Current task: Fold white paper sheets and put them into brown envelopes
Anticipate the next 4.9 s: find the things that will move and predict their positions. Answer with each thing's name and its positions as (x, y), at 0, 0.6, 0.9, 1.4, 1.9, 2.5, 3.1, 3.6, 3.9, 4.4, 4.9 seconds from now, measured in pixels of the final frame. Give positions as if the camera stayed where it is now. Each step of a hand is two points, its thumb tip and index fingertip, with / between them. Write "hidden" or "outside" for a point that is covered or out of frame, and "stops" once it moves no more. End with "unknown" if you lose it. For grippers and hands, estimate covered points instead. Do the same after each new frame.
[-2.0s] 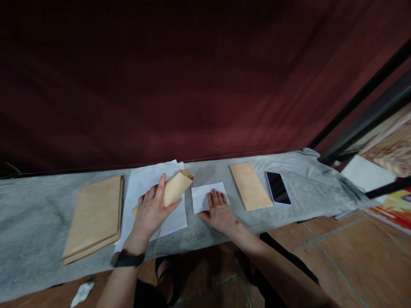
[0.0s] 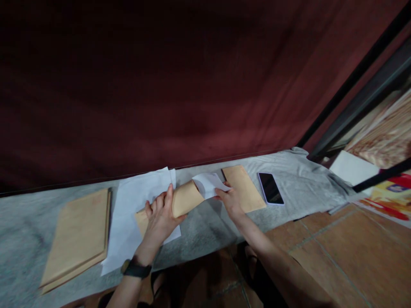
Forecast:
brown envelope: (173, 205) (177, 204) (178, 204) (183, 206) (184, 207) (185, 207) (189, 200) (192, 184) (188, 189) (201, 204) (200, 204)
left hand: (181, 213)/(170, 186) (186, 213)/(175, 186) (188, 216)/(178, 187) (192, 219)/(185, 189) (193, 219)/(188, 190) (194, 218)/(189, 190) (196, 214)/(187, 188) (193, 204)/(187, 198) (196, 202)/(193, 197) (196, 211)/(193, 199) unknown
right hand: (215, 189)/(218, 187) (215, 191)/(215, 188) (221, 186)/(222, 188) (207, 201)/(207, 205) (207, 201)/(206, 204) (210, 200)/(212, 195) (212, 197)/(212, 199) (216, 193)/(215, 193) (210, 202)/(209, 199) (216, 202)/(213, 198) (206, 212)/(204, 197)

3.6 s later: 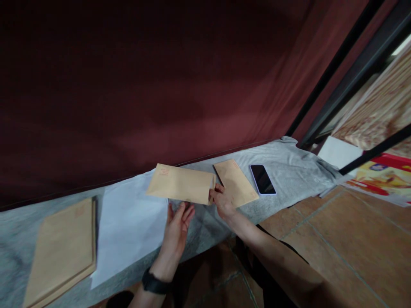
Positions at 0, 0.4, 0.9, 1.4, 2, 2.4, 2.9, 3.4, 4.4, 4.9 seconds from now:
brown envelope: (182, 184) (177, 190) (193, 203) stops
right hand: (207, 191)/(206, 190) (201, 200)/(200, 197) (208, 200)/(206, 195) (199, 210)/(196, 195) (199, 214)/(198, 200) (209, 203)/(202, 207) (201, 214)/(196, 204) (203, 213)/(197, 205) (205, 249)/(202, 223) (203, 244)/(205, 219)

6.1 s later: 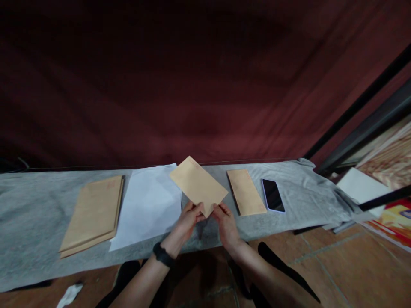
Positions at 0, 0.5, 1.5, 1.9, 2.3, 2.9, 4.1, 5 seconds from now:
brown envelope: (198, 185) (205, 195) stops
left hand: (206, 204)/(204, 201) (201, 208)/(197, 204) (216, 211)/(215, 199) (215, 187)/(216, 178) (216, 188)/(217, 180) (213, 218)/(217, 206) (222, 242)/(225, 223) (203, 227)/(214, 222)

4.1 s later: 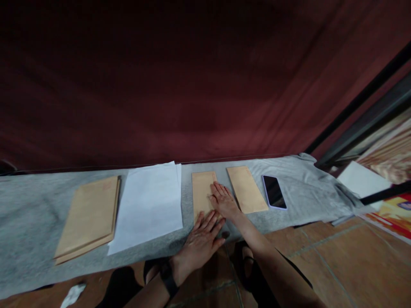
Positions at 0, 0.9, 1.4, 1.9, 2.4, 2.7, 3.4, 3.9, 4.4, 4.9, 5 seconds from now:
left hand: (224, 242)/(226, 222) (203, 227)/(215, 221) (205, 226)/(214, 224) (206, 225)/(216, 218) (206, 226)/(215, 220) (201, 227)/(212, 220) (208, 213)/(212, 200) (216, 186)/(216, 177) (211, 204)/(212, 193) (198, 208)/(193, 196) (198, 209)/(191, 197)
right hand: (211, 198)/(211, 187) (216, 206)/(215, 192) (216, 203)/(213, 192) (216, 202)/(215, 190) (217, 204)/(216, 192) (213, 210)/(210, 198) (208, 232)/(210, 213) (204, 241)/(210, 216) (210, 228)/(211, 210) (210, 224)/(209, 208) (210, 224)/(209, 208)

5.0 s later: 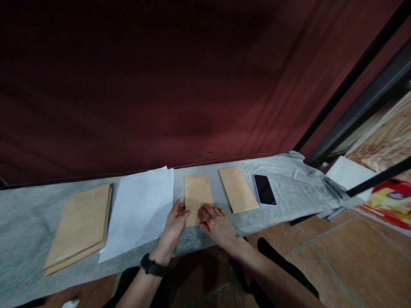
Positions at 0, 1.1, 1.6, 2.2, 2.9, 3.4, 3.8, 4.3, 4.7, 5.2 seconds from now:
brown envelope: (199, 199) (234, 174) (236, 189) (234, 193) (234, 194) (234, 190) (226, 187) stops
left hand: (189, 211)/(183, 200) (202, 204)/(200, 198) (199, 208)/(199, 203) (196, 208)/(197, 205) (228, 224)/(236, 219) (235, 223)/(242, 213) (230, 220)/(236, 209) (175, 213)/(165, 206) (166, 215)/(163, 212) (157, 208)/(157, 215)
right hand: (202, 225)/(200, 210) (239, 190)/(242, 196) (244, 200)/(247, 206) (248, 205)/(248, 209) (252, 209)/(249, 215) (251, 206)/(247, 213) (243, 207)/(242, 216) (206, 215)/(205, 217) (193, 213)/(193, 215) (193, 213)/(193, 214)

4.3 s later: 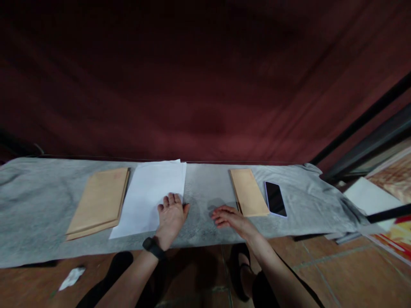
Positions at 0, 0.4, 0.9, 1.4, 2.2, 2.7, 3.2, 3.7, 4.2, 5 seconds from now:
white paper sheet: (152, 196) (151, 196) (155, 193) (184, 200) (223, 199) (218, 194) (207, 202) stops
left hand: (185, 204)/(176, 196) (176, 205)/(174, 201) (170, 197)/(169, 203) (206, 212)/(209, 214) (184, 202)/(190, 197) (197, 196)/(199, 195) (189, 200)/(185, 185) (189, 199)/(189, 186) (208, 210)/(202, 195) (204, 226)/(202, 207)
right hand: (217, 213)/(214, 214) (204, 208)/(203, 210) (203, 208)/(202, 209) (208, 197)/(205, 198) (237, 193)/(234, 188) (234, 188)/(231, 182) (225, 197)/(226, 184) (206, 208)/(206, 195) (214, 204)/(214, 191) (213, 215)/(216, 200)

